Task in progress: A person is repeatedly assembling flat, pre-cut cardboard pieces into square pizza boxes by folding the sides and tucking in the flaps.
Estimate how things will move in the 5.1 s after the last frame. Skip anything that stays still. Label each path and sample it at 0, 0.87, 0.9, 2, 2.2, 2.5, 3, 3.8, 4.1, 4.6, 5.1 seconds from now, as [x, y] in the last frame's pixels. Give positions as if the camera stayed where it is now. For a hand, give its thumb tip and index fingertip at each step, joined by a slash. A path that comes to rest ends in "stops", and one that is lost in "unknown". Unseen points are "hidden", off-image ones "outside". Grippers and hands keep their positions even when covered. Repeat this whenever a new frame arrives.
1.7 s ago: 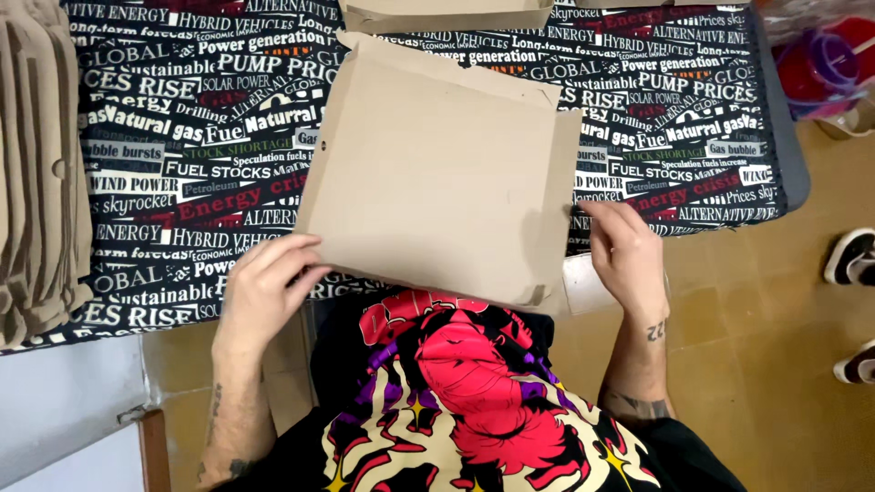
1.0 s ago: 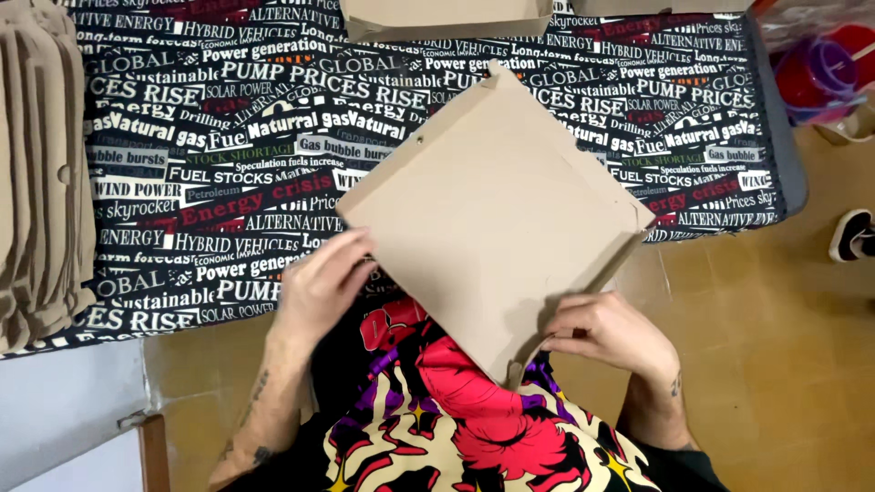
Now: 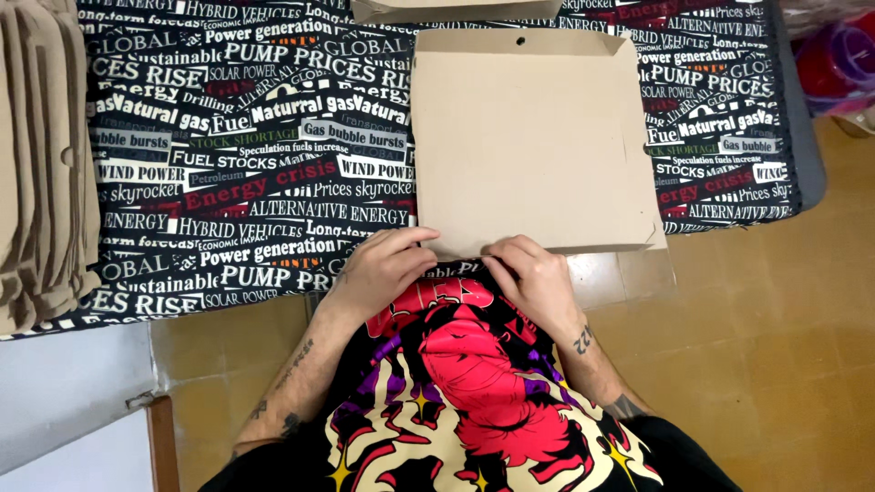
brown cardboard pizza box lid: [530, 144] [444, 162] [440, 163] [416, 171] [413, 171] [409, 170] [406, 171] [649, 95] [765, 79] [770, 49] [502, 27]
brown cardboard pizza box base: [455, 8] [455, 8] [455, 8] [455, 8] [455, 8] [455, 8] [455, 8] [455, 8] outside [442, 73] [399, 110]
left hand: [435, 259]/[432, 257] [327, 273]/[321, 272] [324, 275]/[318, 275] [310, 280]/[284, 254] [310, 280]/[284, 255] [311, 281]/[285, 254] [298, 279]/[289, 277] [413, 70]/outside [370, 32]/[363, 34] [325, 191]/[323, 189] [360, 219]/[358, 214]
right hand: [484, 259]/[484, 256] outside outside [550, 105]/[557, 103] [547, 98]/[552, 90] [540, 89]/[531, 75] [553, 82]/[551, 62] [686, 203]/[686, 164] [722, 204]/[769, 180] [678, 152]/[766, 149] [526, 147]/[541, 95]

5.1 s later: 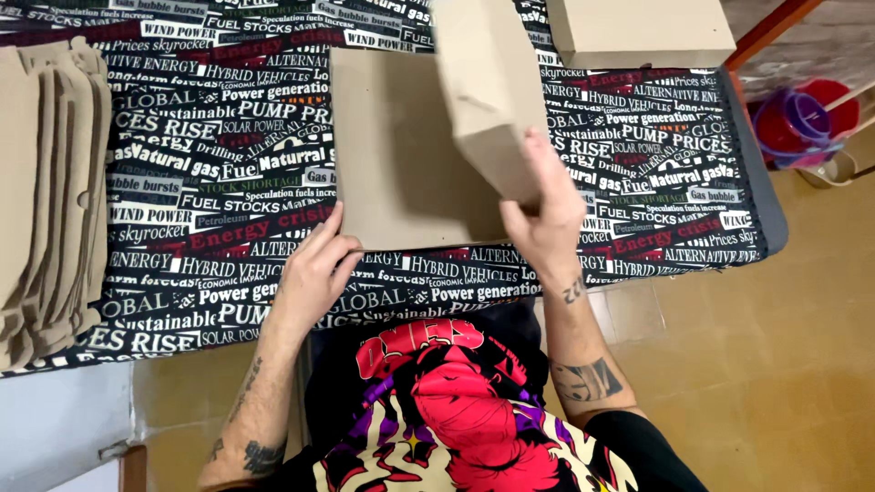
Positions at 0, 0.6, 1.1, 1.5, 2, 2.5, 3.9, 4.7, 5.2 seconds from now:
brown cardboard pizza box lid: [492, 89] [428, 149] [437, 148] [443, 135] [460, 47] [468, 19] [477, 57] stops
brown cardboard pizza box lid: hidden hidden hidden hidden hidden outside outside [446, 234] [475, 184]
left hand: [361, 254]/[360, 249] [350, 251]/[309, 210] [370, 261]/[349, 204] [359, 243]/[352, 210] [361, 247]/[351, 216] [351, 244]/[347, 233] [201, 300]/[212, 293] [381, 393]/[381, 348] [382, 292]/[377, 293]
right hand: [515, 189]/[527, 144] [439, 234]/[413, 213] [447, 268]/[451, 215] [492, 232]/[482, 201] [522, 133]/[507, 97] [527, 70]/[518, 50] [489, 250]/[495, 212] [495, 338]/[501, 335] [485, 291]/[491, 289]

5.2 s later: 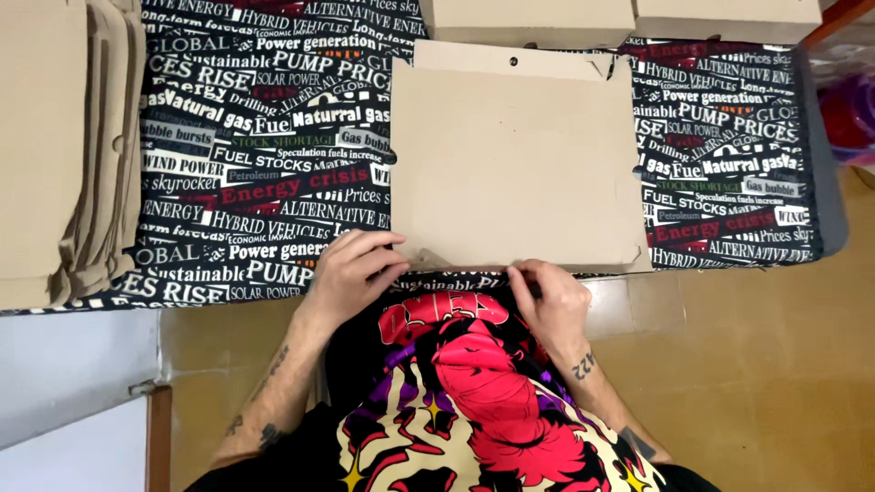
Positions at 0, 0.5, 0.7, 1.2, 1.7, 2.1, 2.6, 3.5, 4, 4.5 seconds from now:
brown cardboard pizza box lid: [514, 159] [528, 157] [525, 159] [520, 160] [493, 180] [490, 172] [487, 175] [577, 200] [538, 164] [514, 153]
left hand: [408, 263]/[403, 263] [420, 274]/[418, 277] [418, 276]/[418, 276] [424, 280]/[420, 264] [363, 270]/[361, 268] [363, 273]/[361, 271] [363, 271]/[359, 269] [456, 317]/[457, 277] [435, 266]/[439, 250] [422, 265]/[415, 253]
right hand: [512, 270]/[518, 270] [517, 270]/[523, 269] [512, 277]/[522, 272] [501, 282]/[503, 277] [623, 135]/[634, 120] [618, 87]/[614, 90] [611, 83]/[585, 79] [723, 236]/[727, 209] [660, 252]/[670, 230] [637, 244]/[653, 224]

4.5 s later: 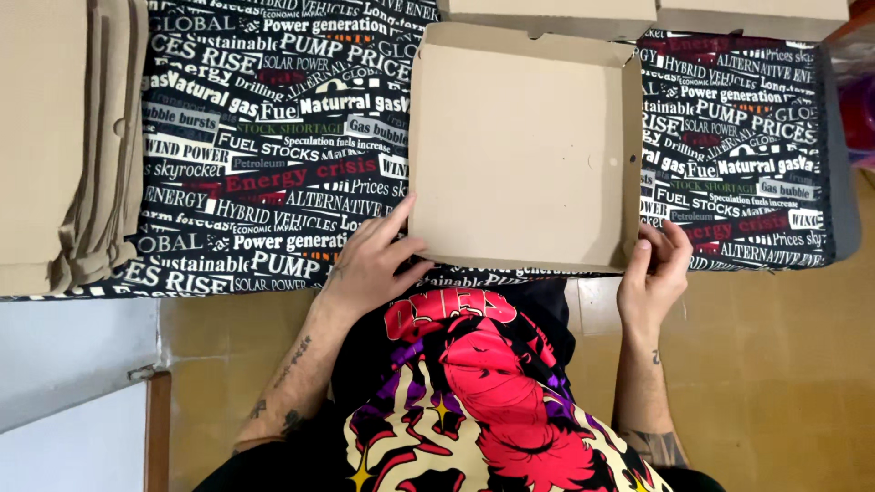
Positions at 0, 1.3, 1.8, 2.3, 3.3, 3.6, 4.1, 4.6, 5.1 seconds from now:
brown cardboard pizza box lid: [525, 148] [496, 133] [497, 129] [555, 151] [721, 156] stops
brown cardboard pizza box base: hidden outside outside outside [400, 202] [414, 205] [462, 166] [453, 162] [403, 173]
left hand: [426, 259]/[420, 247] [407, 251]/[401, 221] [57, 196]/[46, 190] outside/[9, 204] [427, 358]/[427, 362] [365, 406]/[377, 322] [341, 293]/[339, 286] [376, 287]/[372, 271] [294, 288]/[290, 280]
right hand: [646, 245]/[664, 225] [583, 242]/[594, 227] [577, 245]/[597, 210] [637, 259]/[646, 256] [524, 280]/[525, 251] [502, 296]/[502, 287] [498, 277]/[497, 267] [488, 283]/[482, 273] [530, 237]/[529, 209]

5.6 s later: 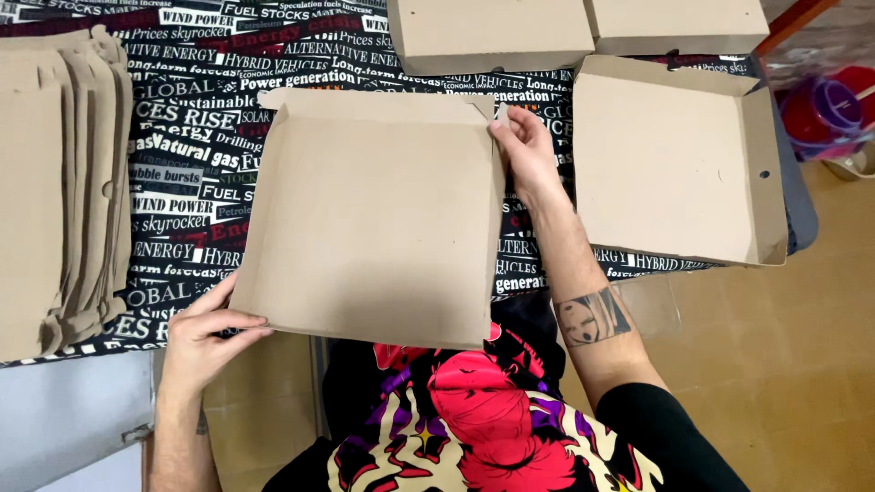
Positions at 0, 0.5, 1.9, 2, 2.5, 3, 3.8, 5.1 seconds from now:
brown cardboard pizza box lid: [677, 161] [677, 161] [677, 161] [677, 161] [677, 161] [677, 161] [680, 165] [558, 153]
brown cardboard pizza box base: [375, 219] [380, 222] [398, 233] [396, 226] [395, 237] [404, 244] [408, 245] [454, 187]
left hand: [267, 331]/[262, 323] [270, 332]/[266, 325] [260, 128]/[264, 113] [275, 112]/[279, 105] [289, 131]/[300, 111] [304, 157]/[297, 138] [292, 249]/[299, 219] [429, 293]/[407, 282]
right hand: [496, 125]/[508, 115] [503, 114]/[489, 111] [506, 118]/[486, 116] [502, 121]/[486, 117] [498, 124]/[483, 121] [503, 121]/[497, 105] [740, 252]/[733, 270] [548, 275]/[594, 246]

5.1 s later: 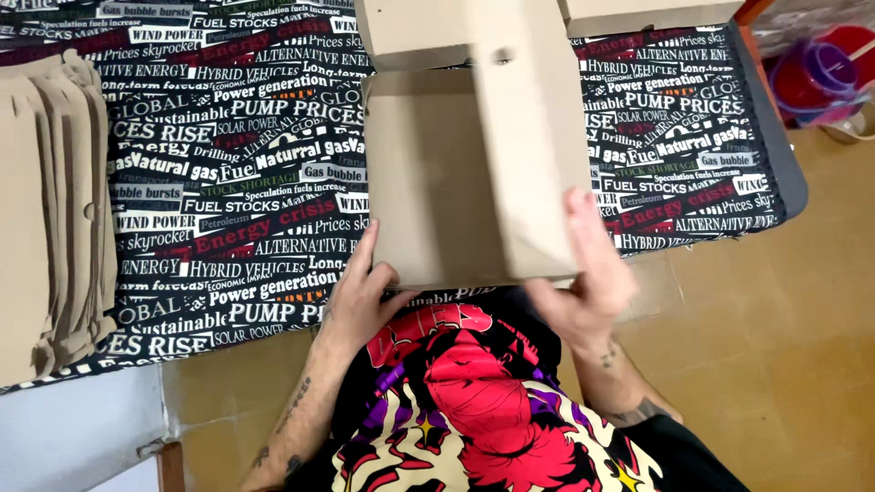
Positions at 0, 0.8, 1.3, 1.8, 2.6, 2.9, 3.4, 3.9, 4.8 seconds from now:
brown cardboard pizza box lid: [530, 137] [472, 179] [481, 177] [481, 181] [489, 176] [489, 176] [489, 176] [483, 177] [490, 179]
left hand: [414, 289]/[391, 280] [370, 292]/[353, 236] [372, 284]/[356, 237] [381, 289]/[373, 246] [390, 319]/[362, 252] [415, 331]/[407, 269] [289, 360]/[262, 376] [412, 304]/[403, 246] [411, 284]/[426, 253]
right hand: [528, 263]/[569, 230] [428, 282]/[406, 265] [425, 271]/[408, 256] [416, 284]/[405, 264] [470, 314]/[480, 235] [458, 327]/[460, 262] [477, 317]/[490, 246] [567, 296]/[605, 215] [574, 280]/[613, 225]

